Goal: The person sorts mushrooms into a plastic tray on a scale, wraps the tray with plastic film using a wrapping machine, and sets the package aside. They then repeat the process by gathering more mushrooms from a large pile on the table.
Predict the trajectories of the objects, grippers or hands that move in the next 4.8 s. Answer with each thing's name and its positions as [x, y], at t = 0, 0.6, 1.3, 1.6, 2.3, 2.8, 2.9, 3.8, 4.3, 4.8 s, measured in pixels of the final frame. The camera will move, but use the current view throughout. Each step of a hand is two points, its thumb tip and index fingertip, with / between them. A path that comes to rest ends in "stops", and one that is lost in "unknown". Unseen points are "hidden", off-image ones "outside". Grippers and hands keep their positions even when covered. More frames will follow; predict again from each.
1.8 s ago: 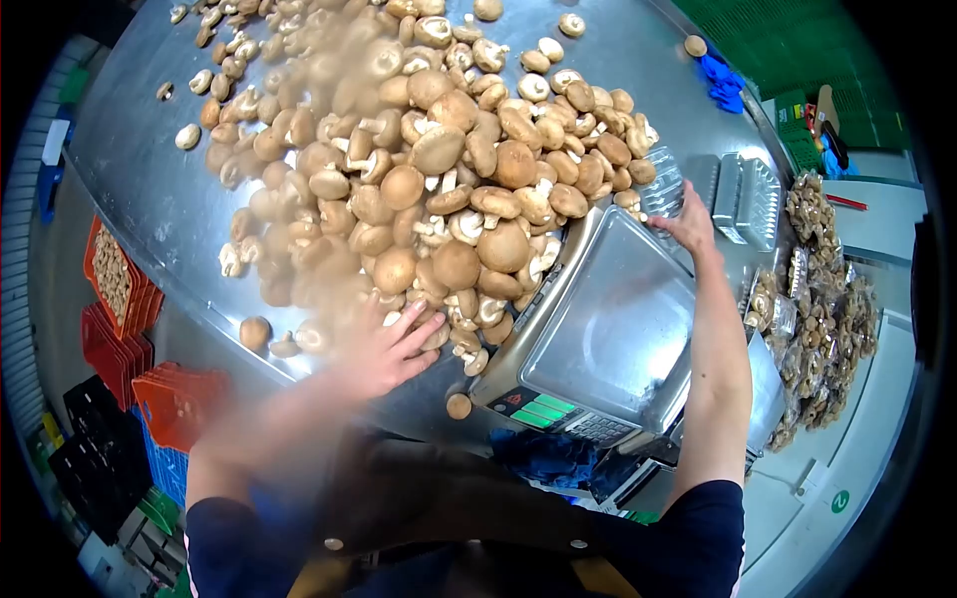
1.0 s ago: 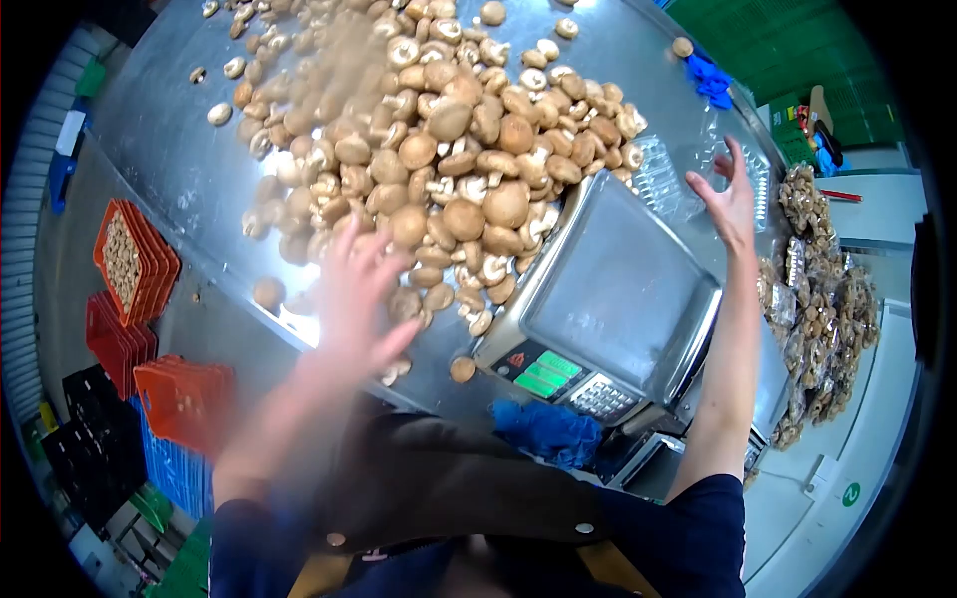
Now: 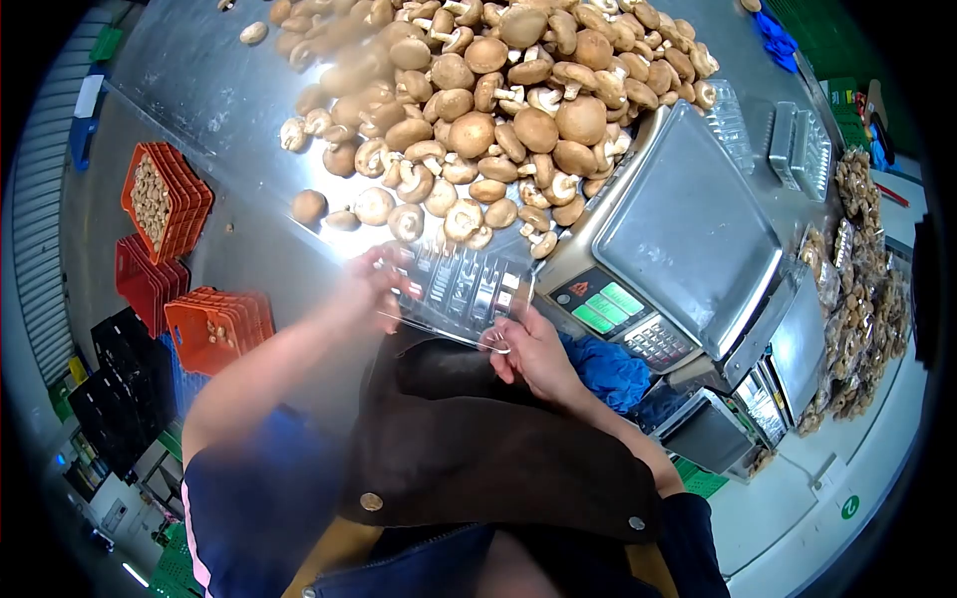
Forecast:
clear plastic tray for mushrooms: [456, 295] [442, 279] [454, 220] [450, 163] [552, 184] [729, 291] [738, 303] [728, 254] [721, 243] [727, 249]
thick-stemmed brown mushroom: hidden hidden hidden hidden [462, 145] [716, 244] [731, 257] [697, 192] [710, 180] [706, 172]
left hand: [397, 282]/[404, 270] [387, 257]/[395, 258] [399, 213]/[408, 201] [395, 158]/[406, 143] [473, 195]/[484, 168] [699, 285]/[705, 265] [711, 296]/[718, 274] [683, 247]/[683, 228] [671, 222]/[660, 201] [715, 195]/[732, 165]
right hand: [500, 326]/[490, 309] [477, 299]/[468, 293] [518, 237]/[518, 218] [508, 188]/[503, 179] [619, 259]/[638, 220] [733, 344]/[749, 325] [740, 356]/[753, 339] [742, 324]/[760, 302] [742, 312]/[754, 297] [713, 353]/[742, 342]

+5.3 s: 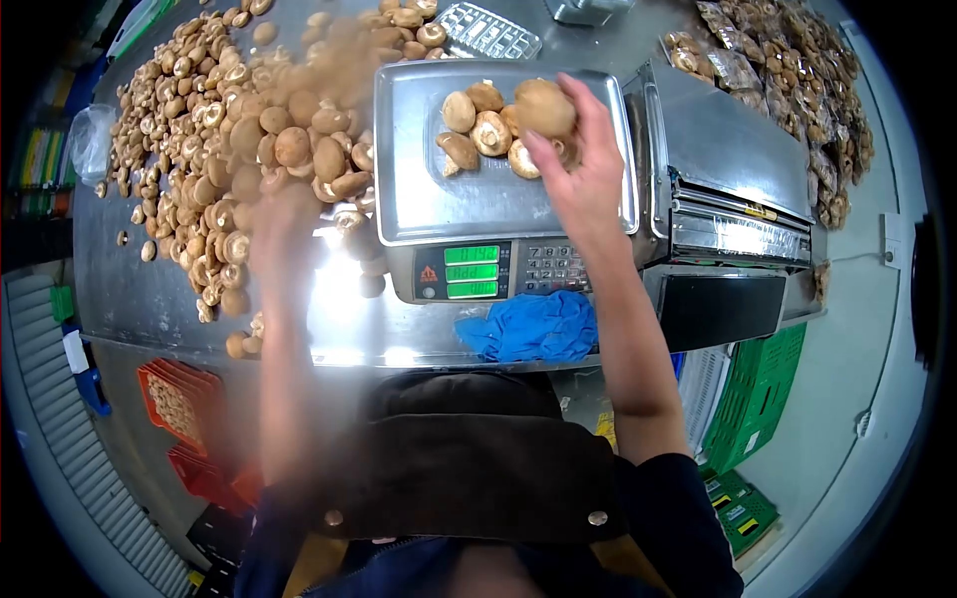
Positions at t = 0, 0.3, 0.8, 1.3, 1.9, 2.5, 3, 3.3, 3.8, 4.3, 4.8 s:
clear plastic tray for mushrooms: [501, 135] [501, 135] [501, 134] [597, 131] [771, 170] [772, 168] [773, 168] [803, 234] [788, 280] [718, 325] [697, 325]
piece of clear plastic film: hidden hidden hidden hidden [752, 245] [755, 243] [743, 150] [780, 227] [766, 278] [703, 332] [681, 329]
large round tan mushroom: [544, 109] [496, 108] [497, 107] [577, 97] [768, 147] [761, 144] [761, 144] [799, 222] hidden hidden hidden
round brown mushroom: [553, 113] [553, 113] [553, 113] [630, 109] [781, 159] [795, 222] stops
small brown mushroom: [533, 91] [533, 91] [533, 91] [624, 81] [780, 143] [776, 140] [776, 140] [776, 140] hidden hidden hidden
left hand: [290, 207]/[298, 193] [297, 296]/[279, 280] [396, 153]/[393, 126] [492, 152]/[486, 121] [734, 173]/[726, 150] [718, 250]/[726, 249] [739, 127]/[722, 106] [783, 188]/[776, 197] [774, 259]/[769, 260] [685, 307]/[683, 305] [648, 322]/[647, 320]
right hand: [534, 134]/[559, 84] [492, 134]/[501, 87] [586, 171]/[588, 135] [663, 184]/[659, 140] [797, 208]/[790, 182] [816, 267]/[811, 259] [792, 153]/[787, 141] [828, 230]/[823, 243] [812, 289]/[810, 295] [754, 331]/[757, 327] [739, 344]/[736, 332]

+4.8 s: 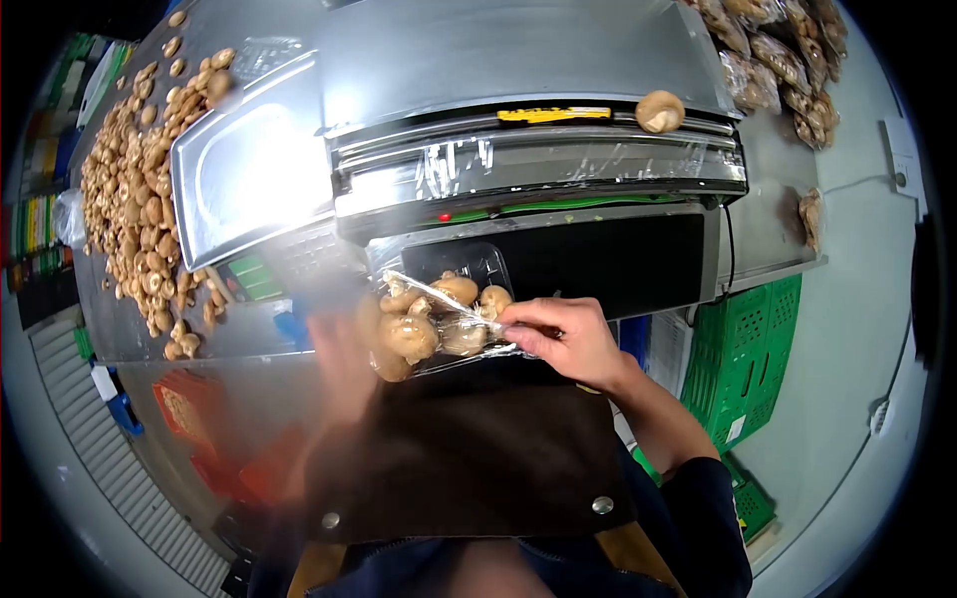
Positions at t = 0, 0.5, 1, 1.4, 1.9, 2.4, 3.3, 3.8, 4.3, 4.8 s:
clear plastic tray for mushrooms: [441, 311] [280, 278] [222, 205] [221, 200] [203, 206] [200, 200] stops
piece of clear plastic film: [446, 314] [295, 278] [250, 195] stops
left hand: [340, 314]/[345, 310] [205, 310]/[210, 304] [183, 214]/[186, 219] [184, 206]/[188, 210] [179, 169]/[190, 168] [189, 170]/[202, 166] [189, 175]/[183, 189] [182, 183]/[179, 188] [193, 177]/[185, 180] [177, 190]/[172, 199]
right hand: [505, 341]/[501, 320] [301, 328]/[278, 303] [270, 212]/[276, 193] [264, 234]/[272, 226] [192, 164]/[201, 152] [190, 167]/[198, 161] [210, 173]/[215, 171] [210, 171]/[216, 169] stops

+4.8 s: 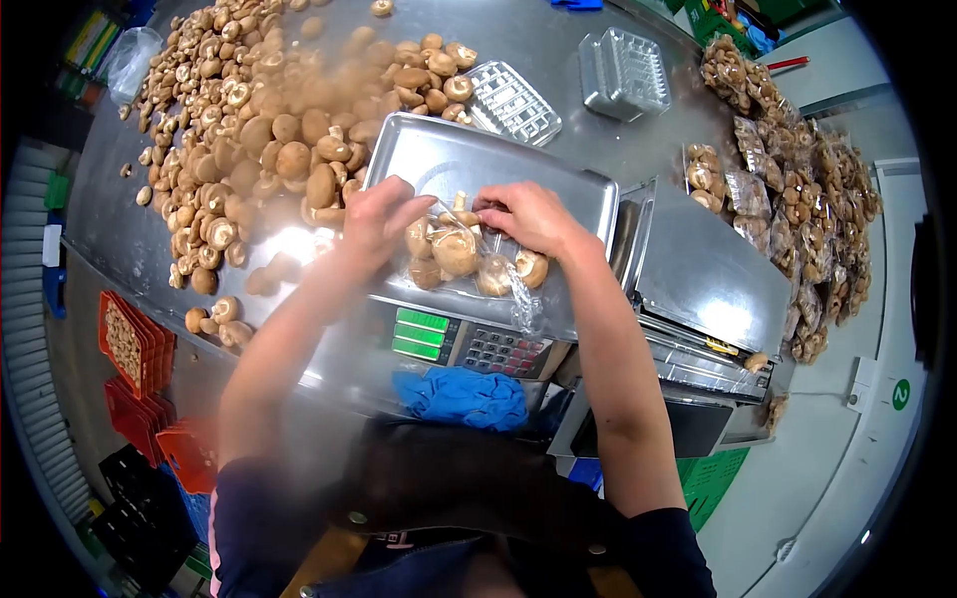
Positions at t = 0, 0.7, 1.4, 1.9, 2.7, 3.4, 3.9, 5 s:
clear plastic tray for mushrooms: [473, 251] [471, 258] [482, 261] [470, 248] [478, 244] [512, 228] [512, 220] [477, 245]
piece of clear plastic film: [478, 262] [470, 272] [473, 295] [471, 287] [481, 253] [496, 262] [492, 262] [481, 292]
left hand: [431, 205]/[410, 206] [423, 254]/[388, 244] [412, 279]/[380, 297] [416, 259]/[389, 277] [471, 275]/[446, 238] [483, 281]/[476, 240] [483, 255]/[466, 221] [413, 312]/[404, 307]
right hand: [485, 217]/[480, 209] [487, 217]/[481, 210] [485, 223]/[480, 218] [480, 231]/[488, 189] [509, 266]/[513, 233] [517, 274]/[526, 257] [525, 283]/[524, 271] [460, 241]/[472, 199]

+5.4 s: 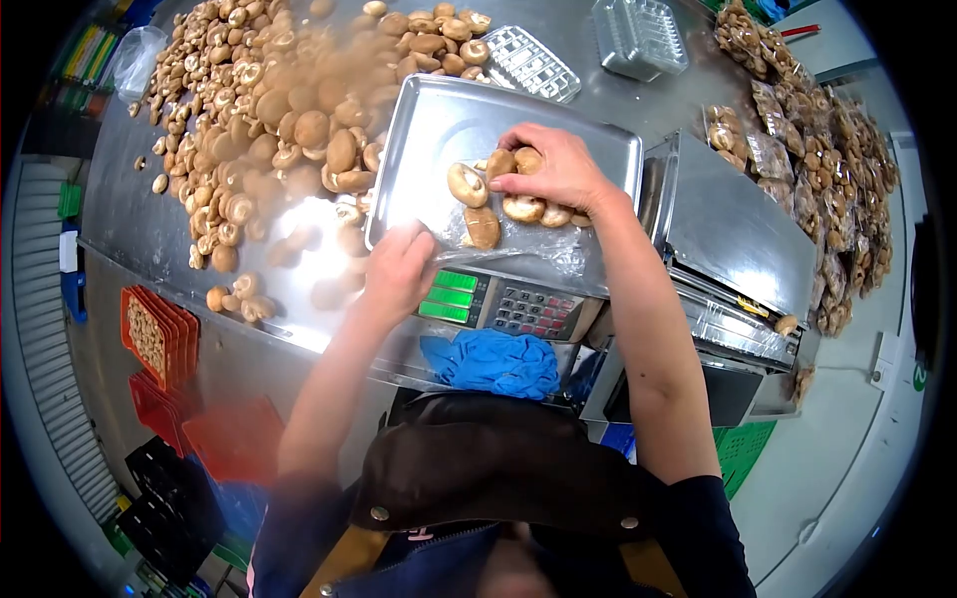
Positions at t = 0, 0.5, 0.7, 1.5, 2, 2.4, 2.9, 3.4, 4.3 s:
clear plastic tray for mushrooms: [513, 197] [520, 173] [515, 180] [523, 174] stops
piece of clear plastic film: [501, 257] [500, 250] [508, 277] [450, 364] [556, 409] hidden hidden hidden hidden
left hand: [431, 257]/[425, 256] [465, 281]/[453, 270] [502, 324]/[491, 310] [396, 360]/[400, 381] [530, 379]/[542, 372] [612, 489]/[618, 482] [604, 469]/[609, 466] [619, 458]/[623, 450] [706, 124]/[707, 117]
right hand: [498, 186]/[509, 152] [501, 153]/[523, 133] [493, 161]/[520, 140] [518, 169]/[532, 130] [542, 426]/[571, 381] [612, 449]/[593, 456] [615, 445]/[601, 447] [584, 396]/[572, 390] [787, 327]/[802, 307]

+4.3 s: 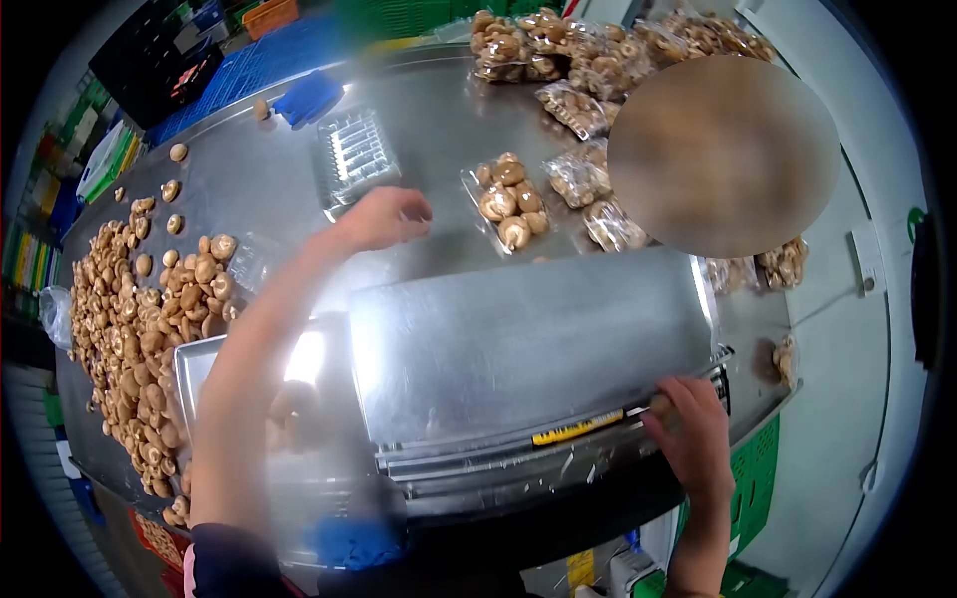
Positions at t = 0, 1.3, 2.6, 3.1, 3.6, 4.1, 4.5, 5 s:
clear plastic tray for mushrooms: [257, 409] [257, 409] [257, 409] [257, 409] [252, 418] [253, 414] [411, 412] [594, 355]
round brown mushroom: [661, 405] [693, 463] outside [253, 430] [254, 425] [336, 432] [450, 430] [644, 343]
small brown mushroom: [540, 260] [540, 260] [213, 356] [209, 407] hidden hidden hidden hidden
left hand: [421, 231]/[426, 217] [331, 298]/[337, 295] [204, 379]/[217, 335] [208, 423]/[208, 410] [180, 424]/[178, 394] [218, 424]/[209, 392] [358, 462]/[309, 387] [570, 393]/[509, 342]
right hand: [652, 421]/[669, 382] [723, 423]/[683, 411] outside/[427, 593] [242, 450]/[247, 437] [266, 443]/[307, 401] [256, 428]/[302, 382] [458, 441]/[528, 359] [658, 344]/[658, 295]

